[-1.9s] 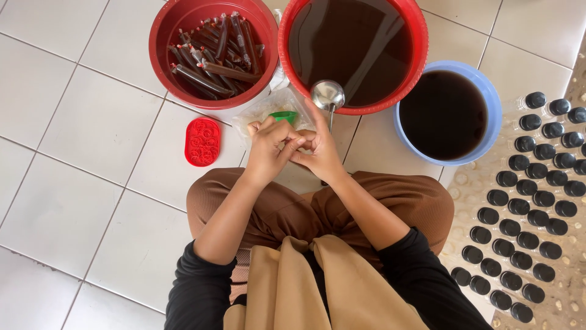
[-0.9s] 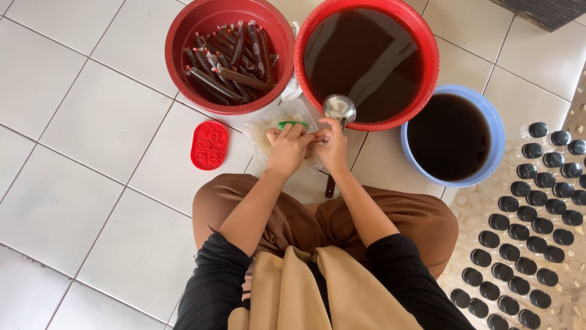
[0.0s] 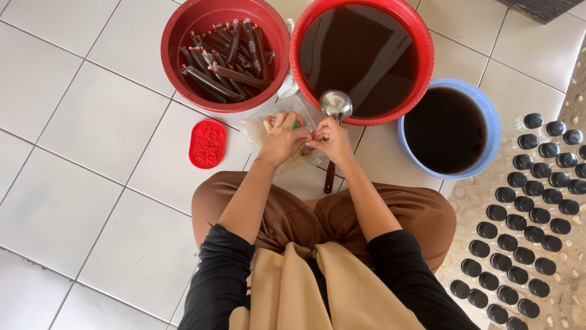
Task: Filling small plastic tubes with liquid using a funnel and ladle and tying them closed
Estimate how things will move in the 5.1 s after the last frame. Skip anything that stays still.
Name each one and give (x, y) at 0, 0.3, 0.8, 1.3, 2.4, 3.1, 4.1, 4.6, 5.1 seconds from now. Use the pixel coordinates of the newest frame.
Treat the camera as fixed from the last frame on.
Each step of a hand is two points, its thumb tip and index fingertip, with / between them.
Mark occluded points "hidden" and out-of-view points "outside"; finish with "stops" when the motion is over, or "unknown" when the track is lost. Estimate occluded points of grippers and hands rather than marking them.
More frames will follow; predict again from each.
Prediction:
green plastic funnel: (295, 126) (278, 122) (295, 128) (293, 127) (288, 121) (290, 121) (297, 125) (279, 121) (278, 119)
left hand: (305, 141)/(302, 140) (303, 141)/(301, 142) (288, 128)/(288, 139) (291, 120)/(291, 129) (303, 127)/(299, 120) (308, 143)/(310, 131) (294, 127)/(295, 112) (307, 131)/(304, 120) (309, 133)/(301, 122)
right hand: (307, 146)/(317, 130) (307, 141)/(308, 138) (300, 137)/(298, 138) (302, 132)/(300, 135) (299, 144)/(296, 143) (308, 132)/(312, 121) (298, 138)/(300, 140) (318, 129)/(321, 110) (310, 128)/(317, 110)

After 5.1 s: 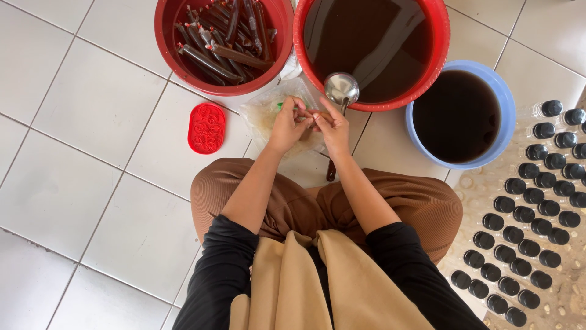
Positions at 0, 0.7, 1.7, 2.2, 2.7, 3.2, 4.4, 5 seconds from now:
green plastic funnel: (280, 105) (301, 109) (291, 107) (295, 109) (287, 105) (288, 106) (292, 106) (301, 106)
left hand: (312, 120)/(304, 108) (307, 121)/(320, 122) (299, 122)/(299, 131) (297, 115)/(303, 105) (306, 113)/(304, 109) (313, 125)/(312, 120) (311, 125)/(310, 120) (307, 121)/(305, 117)
right hand: (314, 114)/(322, 96) (304, 126)/(322, 93) (303, 125)/(309, 115) (301, 123)/(308, 124) (300, 123)/(307, 118) (317, 116)/(307, 114) (314, 118)/(314, 116) (311, 118)/(314, 116)

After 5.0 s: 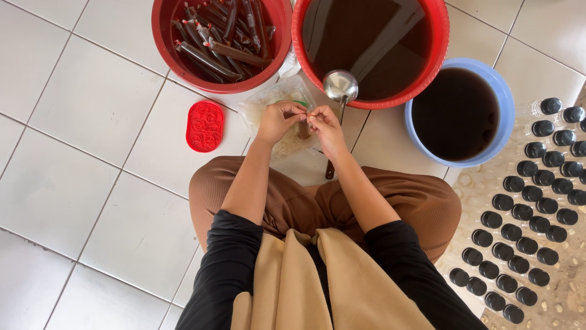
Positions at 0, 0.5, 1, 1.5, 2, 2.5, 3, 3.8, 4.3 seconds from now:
plastic tube of brown liquid: (304, 129) (305, 131) (306, 132) (305, 132) (303, 128) (238, 64) (237, 58) (229, 58) (229, 58)
left hand: (307, 119)/(305, 114) (313, 127)/(312, 121) (311, 127)/(309, 120) (309, 127)/(307, 121) (310, 133)/(313, 121) (223, 48)/(211, 48) (222, 41)/(181, 39) (372, 124)/(383, 113) (327, 118)/(334, 106)
right hand: (310, 116)/(314, 114) (315, 115)/(310, 103) (315, 115)/(327, 93) (310, 119)/(324, 92) (306, 120)/(315, 104) (329, 131)/(330, 123) (354, 205)/(354, 199) outside (373, 311)/(376, 302)

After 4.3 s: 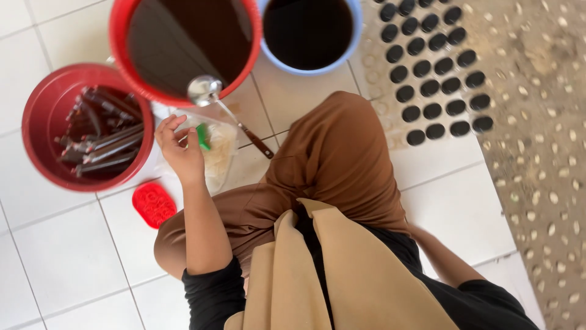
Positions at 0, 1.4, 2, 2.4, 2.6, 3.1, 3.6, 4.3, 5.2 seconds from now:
green plastic funnel: (202, 137) (202, 137) (201, 151) (205, 149) (211, 152) (219, 136) (204, 134) (192, 119) (192, 122)
empty clear plastic tube: hidden hidden hidden hidden (202, 160) (194, 165) (149, 168) (186, 149) (191, 153)
left hand: (191, 130)/(183, 119) (206, 180)/(210, 173) (208, 177)/(215, 175) (193, 162)/(196, 165) (212, 158)/(201, 150) (193, 169)/(184, 165) (159, 161)/(137, 161) (199, 148)/(178, 138) (199, 145)/(190, 143)
right hand: (398, 220)/(396, 211) (214, 169)/(207, 164) (209, 161)/(206, 162) (203, 156)/(189, 150) (206, 157)/(185, 151) (212, 146)/(206, 146) (207, 142)/(185, 142) (193, 126)/(179, 120) (197, 129)/(182, 127)

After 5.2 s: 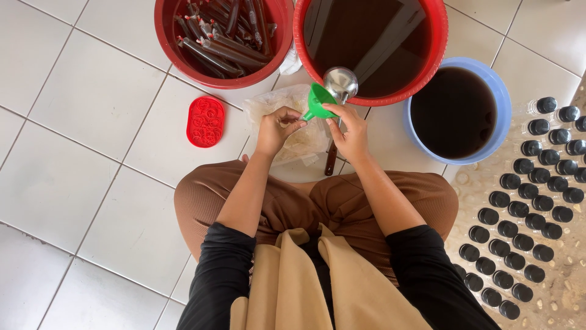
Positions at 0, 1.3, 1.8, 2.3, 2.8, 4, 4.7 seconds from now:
green plastic funnel: (320, 103) (283, 100) (289, 101) (282, 96) (282, 100) (287, 97) (292, 100)
metal ladle with brown handle: (341, 103) (342, 112) (373, 67) (395, 73) (366, 61) (407, 86) (403, 61)
empty clear plastic tube: (295, 124) (271, 123) hidden hidden hidden hidden hidden
left hand: (307, 124)/(302, 116) (286, 111)/(278, 115) (292, 113)/(286, 105) (291, 106)/(283, 109) (292, 111)/(285, 102) (293, 111)/(277, 125) (299, 115)/(294, 111)
right hand: (329, 117)/(324, 107) (335, 152)/(330, 147) (400, 78)/(383, 70) (408, 65)/(404, 67) (363, 68)/(367, 59) (408, 84)/(408, 88) (409, 83)/(415, 76)

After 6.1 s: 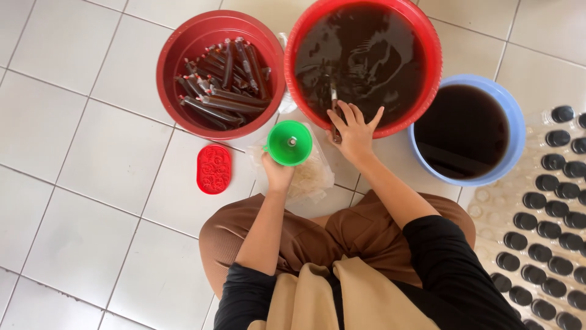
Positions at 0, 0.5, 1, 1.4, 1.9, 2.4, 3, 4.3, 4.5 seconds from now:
green plastic funnel: (289, 143) (290, 139) (291, 141) (293, 144) (294, 146) (295, 145) (295, 138) (308, 140) (306, 139)
metal ladle with brown handle: (334, 98) (347, 74) (387, 72) (399, 102) (376, 130) (349, 117) (391, 78) (400, 94) (391, 101)
left hand: (294, 150)/(290, 145) (292, 148)/(289, 147) (293, 150)/(289, 151) (294, 153)/(289, 154) (296, 156)/(292, 157) (298, 154)/(293, 154) (296, 148)/(292, 147) (308, 143)/(300, 138) (308, 143)/(300, 139)
right hand: (329, 128)/(329, 112) (337, 101)/(342, 85) (378, 99)/(381, 80) (385, 125)/(393, 111) (358, 153)/(369, 139) (343, 144)/(344, 132) (379, 97)/(387, 85) (404, 102)/(410, 102) (399, 108)/(404, 107)

